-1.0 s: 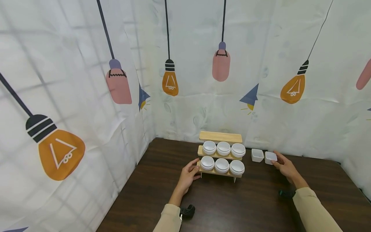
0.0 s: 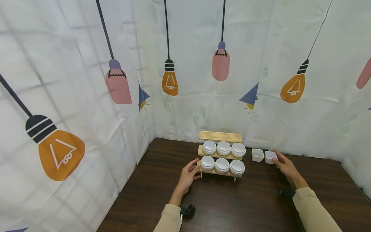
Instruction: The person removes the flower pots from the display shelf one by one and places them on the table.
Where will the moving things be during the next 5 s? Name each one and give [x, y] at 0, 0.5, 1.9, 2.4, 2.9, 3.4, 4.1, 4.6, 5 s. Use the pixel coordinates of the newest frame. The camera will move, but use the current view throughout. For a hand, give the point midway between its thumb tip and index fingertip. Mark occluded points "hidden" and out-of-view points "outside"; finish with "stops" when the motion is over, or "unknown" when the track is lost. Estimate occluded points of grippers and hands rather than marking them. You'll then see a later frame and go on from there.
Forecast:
right hand: [270, 155] [271, 156] [266, 157] [255, 157] [247, 153] [242, 149] [236, 148] stops

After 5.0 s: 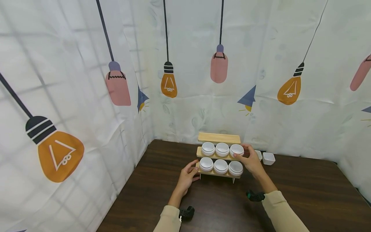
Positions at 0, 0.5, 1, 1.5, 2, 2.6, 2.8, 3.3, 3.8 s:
round white flower pot: [237, 151] [237, 151] [237, 151] [237, 151] [240, 152] [243, 153] [245, 154] [249, 156] [252, 157]
right hand: [232, 150] [232, 150] [233, 150] [233, 151] [235, 151] [239, 152] [241, 152] [244, 155] [249, 156]

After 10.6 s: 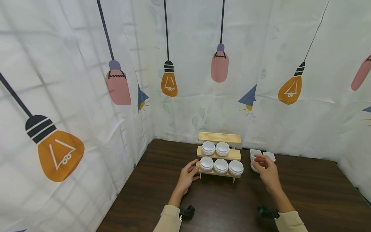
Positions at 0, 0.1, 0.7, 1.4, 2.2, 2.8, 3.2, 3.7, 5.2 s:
right hand: [250, 159] [247, 158] [238, 152] [229, 148] [222, 147] stops

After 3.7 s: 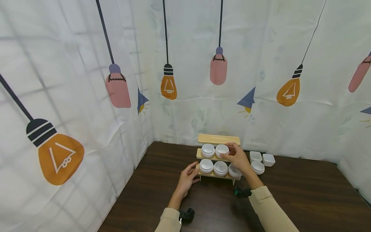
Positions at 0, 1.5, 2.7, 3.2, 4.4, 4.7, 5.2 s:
round white flower pot: [222, 151] [225, 150] [231, 151] [234, 152] [244, 156] [247, 156] [251, 157]
right hand: [218, 151] [221, 150] [227, 151] [231, 151] [240, 157] [244, 157] [248, 157]

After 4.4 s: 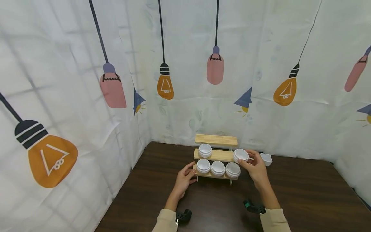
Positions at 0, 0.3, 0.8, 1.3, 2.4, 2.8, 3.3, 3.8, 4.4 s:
round white flower pot: [241, 156] [244, 156] [248, 157] [252, 158] [265, 159] [268, 161] [271, 163] [271, 166] [270, 169]
right hand: [237, 157] [241, 157] [245, 157] [250, 157] [263, 160] [266, 161] [269, 163] [269, 166] [268, 169]

